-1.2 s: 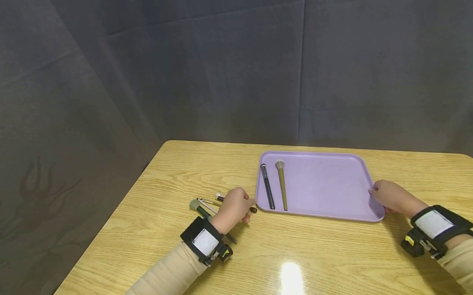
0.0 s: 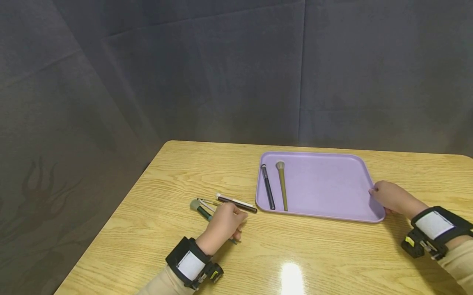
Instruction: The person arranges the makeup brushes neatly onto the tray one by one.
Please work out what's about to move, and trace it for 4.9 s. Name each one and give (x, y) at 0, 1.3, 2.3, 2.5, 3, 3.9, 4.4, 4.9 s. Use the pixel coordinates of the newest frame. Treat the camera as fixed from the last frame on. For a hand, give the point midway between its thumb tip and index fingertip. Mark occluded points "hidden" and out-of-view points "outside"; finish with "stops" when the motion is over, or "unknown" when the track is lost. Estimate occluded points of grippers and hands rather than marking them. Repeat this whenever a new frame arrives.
teal green makeup brush: (208, 216) (208, 216) (212, 222) (208, 223) (205, 223) (216, 205) (223, 201) (229, 199)
left hand: (246, 214) (224, 224) (213, 219) (210, 220) (208, 218) (219, 197) (226, 197) (232, 196)

